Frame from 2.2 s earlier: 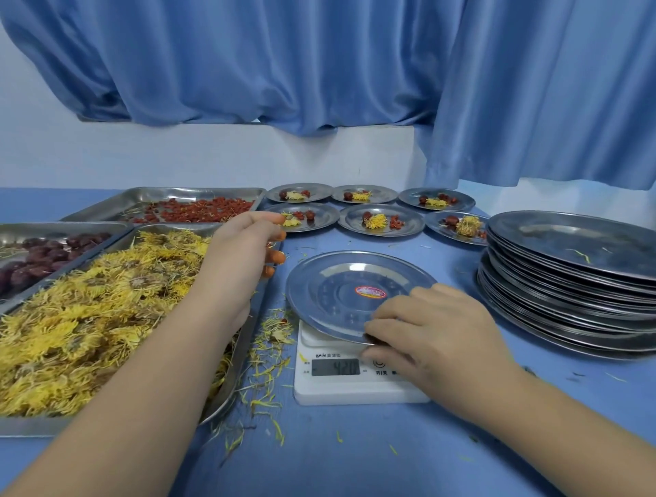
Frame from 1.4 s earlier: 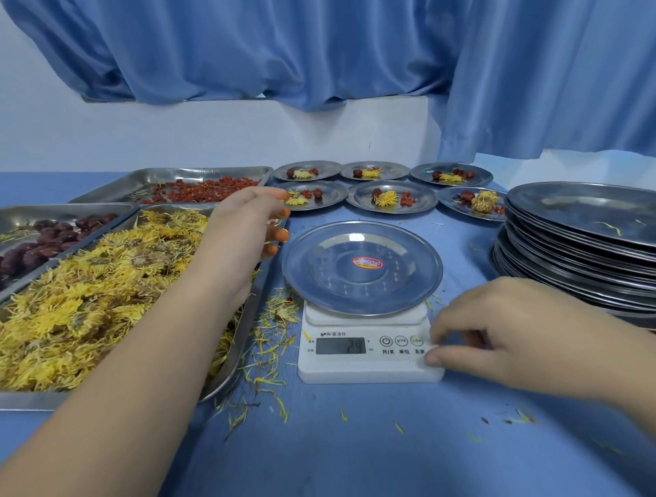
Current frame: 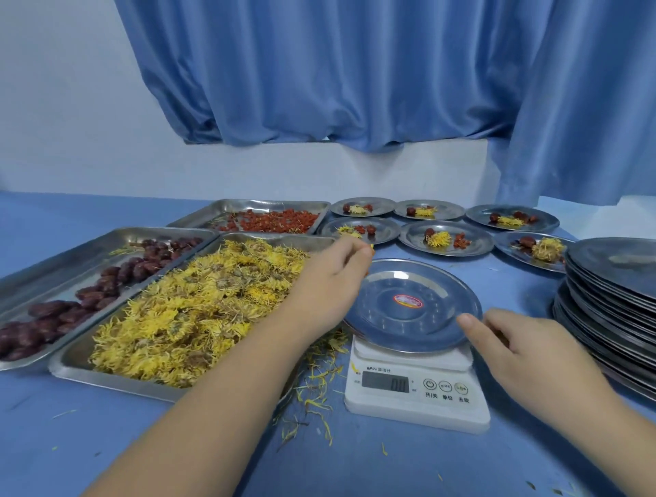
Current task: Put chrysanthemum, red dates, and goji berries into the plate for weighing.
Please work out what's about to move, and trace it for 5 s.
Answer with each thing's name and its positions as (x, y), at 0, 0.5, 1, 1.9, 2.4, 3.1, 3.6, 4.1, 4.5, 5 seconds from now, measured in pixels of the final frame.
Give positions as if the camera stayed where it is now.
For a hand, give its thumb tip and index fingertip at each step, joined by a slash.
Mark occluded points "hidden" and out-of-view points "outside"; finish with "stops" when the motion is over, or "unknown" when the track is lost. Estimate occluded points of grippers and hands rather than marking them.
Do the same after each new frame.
bunch of yellow chrysanthemums: hidden hidden hidden hidden (275, 226) (394, 289) (379, 291) stops
left hand: (368, 247)/(375, 262) (325, 227)/(328, 219) (248, 259)/(259, 241) (259, 250)/(253, 242) (284, 215)/(277, 227) (428, 238)/(410, 262) (379, 225)/(390, 269) (223, 229)/(230, 234) (148, 248)/(163, 245) (145, 271)/(161, 266)
right hand: (464, 320)/(504, 357) (437, 305)/(479, 351) (432, 314)/(476, 350) (429, 321)/(471, 354) (431, 312)/(483, 344) (452, 298)/(500, 337) (436, 311)/(486, 353) (290, 309)/(303, 327) (292, 316)/(299, 317) (290, 315)/(298, 326)

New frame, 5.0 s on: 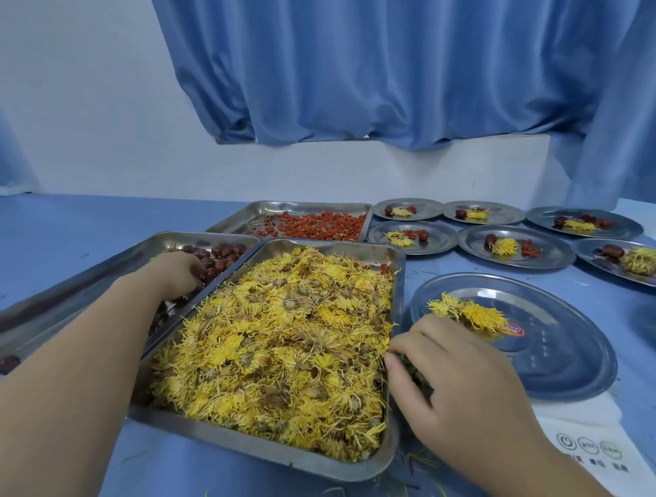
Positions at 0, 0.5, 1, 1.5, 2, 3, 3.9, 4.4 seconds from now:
left hand: (189, 281)/(204, 275) (240, 241)/(236, 248) (476, 313)/(478, 313) (430, 281)/(431, 281) (315, 222)/(314, 228) (337, 237)/(348, 246) (386, 216)/(394, 212) (521, 291)/(542, 291)
right hand: (390, 351)/(393, 361) (436, 330)/(431, 349) (581, 284)/(575, 318) (566, 280)/(558, 325) (489, 199)/(493, 222) (495, 210)/(499, 232) (514, 200)/(514, 219) (540, 180)/(535, 200)

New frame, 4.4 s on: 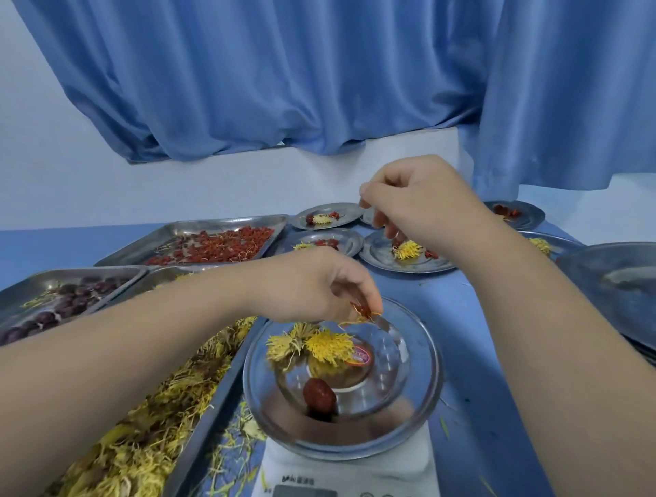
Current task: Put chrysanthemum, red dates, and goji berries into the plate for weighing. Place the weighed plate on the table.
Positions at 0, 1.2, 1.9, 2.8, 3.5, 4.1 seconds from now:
steel plate with red sticker: (342, 375) (342, 375) (342, 375) (341, 363) (347, 292) (328, 181)
pinch of goji berries: (362, 310) (329, 212) stops
left hand: (361, 313)/(382, 311) (354, 299)/(372, 284) (326, 301)/(351, 284) (230, 305)/(248, 291) (195, 250)/(216, 242) (144, 194)/(169, 190)
right hand: (365, 187)/(365, 209) (380, 242)/(403, 249) (443, 368)/(445, 375) (423, 379)/(427, 389) (427, 306)/(426, 307) (364, 191)/(361, 189)

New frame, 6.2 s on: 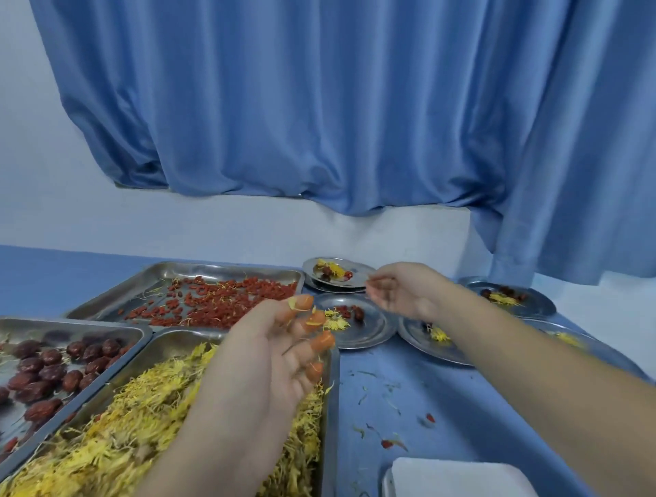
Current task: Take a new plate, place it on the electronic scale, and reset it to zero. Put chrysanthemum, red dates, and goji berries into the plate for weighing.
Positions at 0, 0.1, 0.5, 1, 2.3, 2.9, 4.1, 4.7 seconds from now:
right hand: (368, 279)/(367, 280) (393, 284)/(392, 286) outside outside outside outside outside outside

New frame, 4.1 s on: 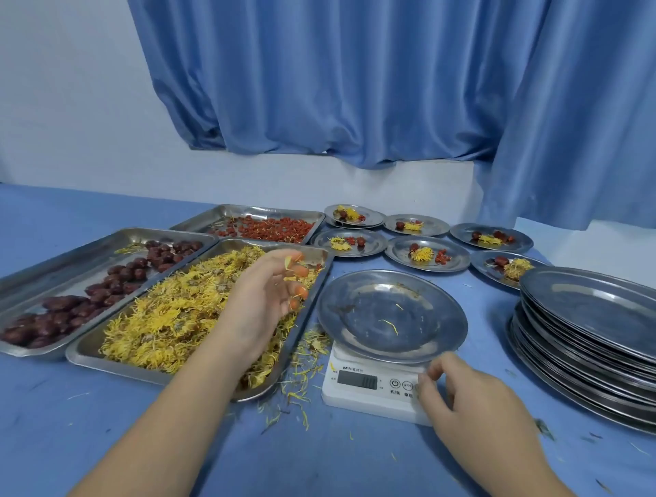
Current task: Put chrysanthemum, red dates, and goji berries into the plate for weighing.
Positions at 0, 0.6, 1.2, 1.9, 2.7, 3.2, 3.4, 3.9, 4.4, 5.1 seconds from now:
yellow chrysanthemum flower: hidden hidden hidden (311, 262) (360, 312) stops
red date: hidden hidden hidden hidden hidden hidden hidden hidden (158, 258) (366, 327)
left hand: (293, 260)/(308, 255) (234, 247)/(241, 247) (241, 262)/(255, 251) (298, 247)/(312, 241) (330, 305)/(368, 296) (216, 292)/(230, 283) (140, 264)/(155, 258) (122, 289)/(149, 285) (166, 258)/(173, 247) (360, 307)/(377, 290)
right hand: (415, 375)/(434, 389) (413, 370)/(426, 383) (414, 415)/(432, 415) (432, 390)/(443, 399) (412, 385)/(429, 402) (343, 377)/(374, 413) (276, 343)/(293, 378) (281, 343)/(299, 374) (285, 339)/(303, 375) (422, 312)/(447, 345)

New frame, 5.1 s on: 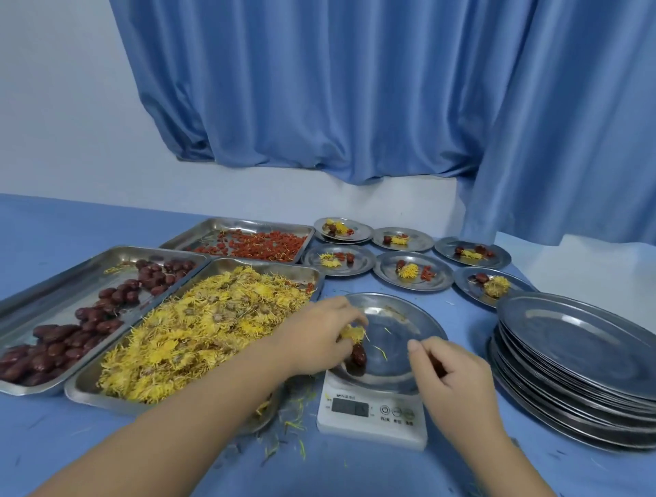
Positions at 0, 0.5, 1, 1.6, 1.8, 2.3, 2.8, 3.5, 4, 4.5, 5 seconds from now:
pinch of goji berries: hidden hidden hidden hidden hidden hidden (381, 290) (388, 311) (387, 333) stops
left hand: (352, 336)/(368, 319) (254, 257)/(257, 260) (275, 257)/(269, 254) (274, 258)/(276, 261) (271, 253)/(278, 257) (299, 240)/(306, 239) (374, 289)/(386, 289) (381, 314)/(394, 311) (390, 308)/(393, 302) (382, 306)/(392, 295) (381, 308)/(387, 295)
right hand: (409, 346)/(433, 379) (389, 285)/(396, 300) (388, 276)/(392, 290) (407, 276)/(410, 289) (409, 275)/(411, 291) (414, 268)/(418, 285) (448, 279)/(448, 294) (462, 362)/(469, 384) stops

